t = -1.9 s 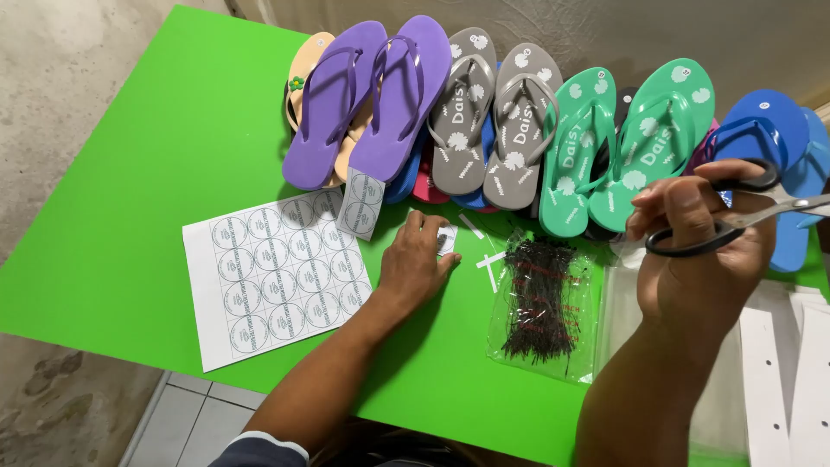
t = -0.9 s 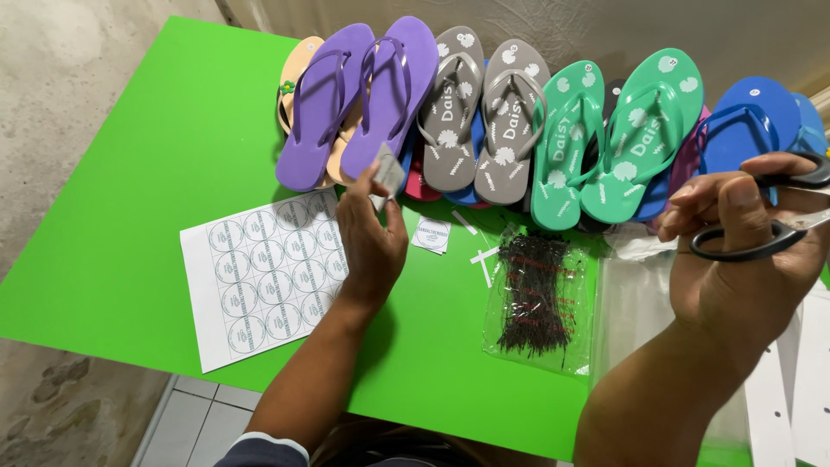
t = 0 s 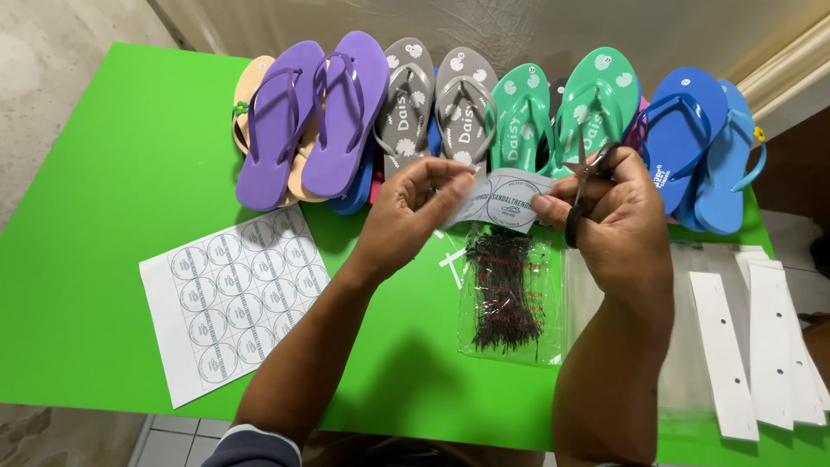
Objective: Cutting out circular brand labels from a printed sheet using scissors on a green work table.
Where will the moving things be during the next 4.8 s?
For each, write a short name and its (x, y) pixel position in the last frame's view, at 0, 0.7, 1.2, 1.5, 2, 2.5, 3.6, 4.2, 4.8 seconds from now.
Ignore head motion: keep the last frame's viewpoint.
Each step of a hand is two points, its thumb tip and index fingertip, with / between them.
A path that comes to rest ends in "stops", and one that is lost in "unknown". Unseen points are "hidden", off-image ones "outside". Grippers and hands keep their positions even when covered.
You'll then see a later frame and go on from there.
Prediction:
black-handled scissors: (581, 185) (589, 174) (483, 269) (482, 286) (592, 167) (580, 162) (603, 153) (512, 189) (460, 225)
printed paper label piece: (499, 200) (488, 188) (520, 240) (500, 241) (449, 145) (472, 162) (442, 140) (399, 115) (393, 112)
left hand: (462, 189)/(468, 180) (461, 190)/(471, 189) (495, 243)/(508, 242) (473, 238)/(478, 242) (440, 157)/(441, 155) (465, 185)/(462, 176) (445, 160)/(436, 151) (396, 137)/(388, 138) (394, 130)/(386, 131)
right hand: (539, 203)/(584, 172) (516, 182)/(507, 225) (465, 220)/(458, 220) (457, 256)/(435, 233) (518, 178)/(529, 155) (509, 183)/(542, 148) (551, 158)/(552, 144) (487, 202)/(472, 223) (439, 251)/(455, 259)

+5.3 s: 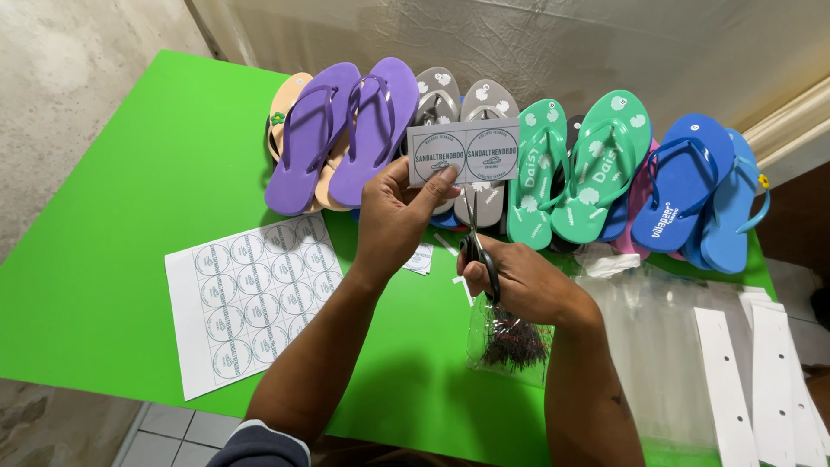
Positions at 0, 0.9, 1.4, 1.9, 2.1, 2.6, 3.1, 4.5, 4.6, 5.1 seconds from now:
printed paper label piece: (463, 153) (478, 166) (480, 167) (480, 166) (481, 166) (480, 167) (480, 166) (472, 160) stops
left hand: (459, 171)/(452, 165) (466, 185)/(462, 183) (467, 185)/(463, 184) (467, 183)/(463, 184) (468, 182)/(465, 183) (467, 185)/(463, 183) (467, 184)/(463, 184) (462, 179)/(459, 179) stops
right hand: (456, 259)/(465, 280) (467, 236)/(467, 272) (470, 239)/(470, 278) (470, 237)/(471, 275) (469, 237)/(473, 277) (467, 236)/(473, 277) (468, 237)/(472, 278) (460, 231)/(465, 273) stops

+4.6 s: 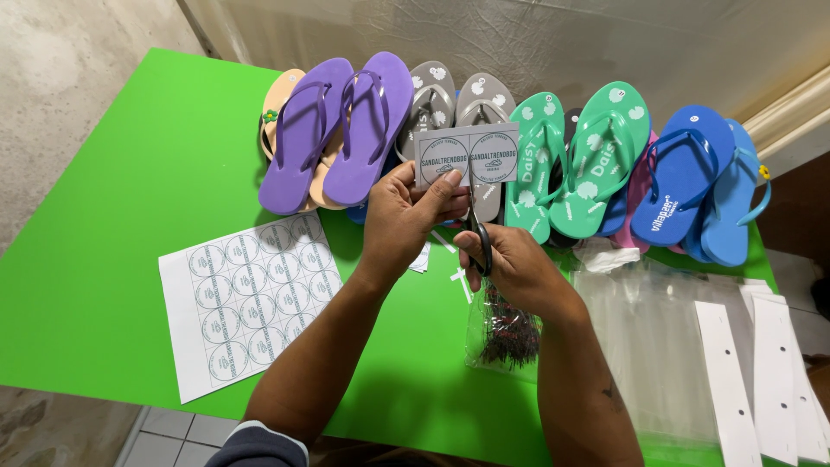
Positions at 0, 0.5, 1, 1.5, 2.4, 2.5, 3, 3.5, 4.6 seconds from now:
printed paper label piece: (467, 156) (465, 155) (461, 156) (449, 162) (459, 170) (459, 170) (458, 170) (457, 169) (463, 184)
left hand: (457, 174)/(454, 175) (457, 173)/(453, 175) (459, 165)/(454, 169) (440, 157)/(438, 160) (450, 164)/(446, 163) (449, 163)/(445, 164) (447, 164)/(444, 163) (448, 164)/(442, 163) (450, 172)/(449, 176)

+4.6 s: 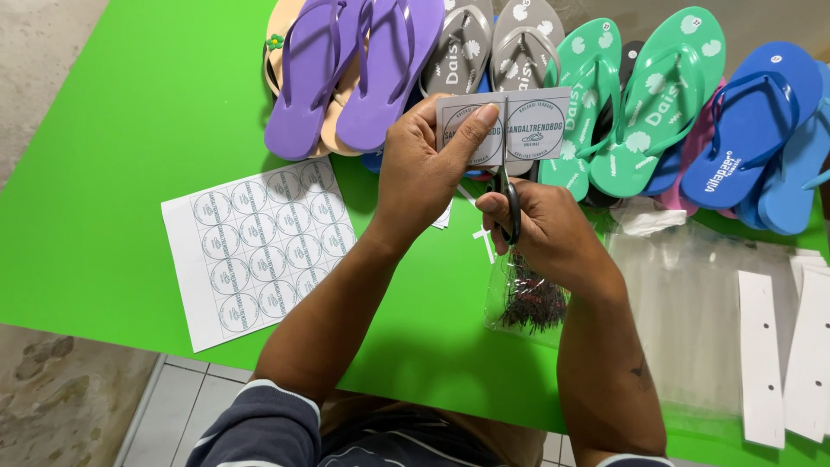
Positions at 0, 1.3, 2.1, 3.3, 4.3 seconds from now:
black-handled scissors: (503, 179) (502, 178) (504, 177) (497, 181) (521, 190)
printed paper label piece: (503, 128) (497, 128) (501, 133) (495, 134) (470, 75)
left hand: (490, 113)/(487, 118) (486, 107)/(485, 116) (490, 112)/(486, 118) (524, 140)/(491, 105) (464, 90)/(427, 63)
right hand: (481, 188)/(489, 232) (475, 189)/(485, 233) (477, 187)/(485, 229) (470, 190)/(487, 234) (486, 195)/(495, 213)

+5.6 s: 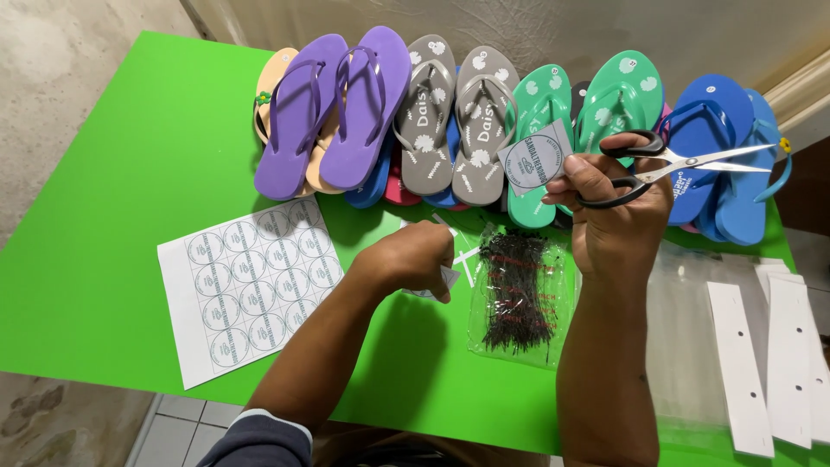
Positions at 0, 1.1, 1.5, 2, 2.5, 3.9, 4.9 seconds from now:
black-handled scissors: (668, 163) (634, 168) (625, 169) (613, 171) (574, 168) (476, 212) (476, 211)
printed paper label piece: (536, 158) (514, 178) (504, 182) (491, 177) (459, 154) (441, 149) (442, 150)
square paper label with round logo: (438, 282) (406, 334) stops
left hand: (440, 304)/(427, 281) (433, 133)/(477, 172) (508, 199)/(496, 198) (502, 190)/(494, 191) (475, 160)/(468, 168) (446, 148)/(439, 161) (449, 152)/(441, 163)
right hand: (574, 162)/(608, 148) (547, 163)/(578, 152) (537, 168)/(569, 155) (523, 171)/(556, 155) (508, 176)/(514, 178) (460, 219)/(468, 264) (457, 215)/(467, 266)

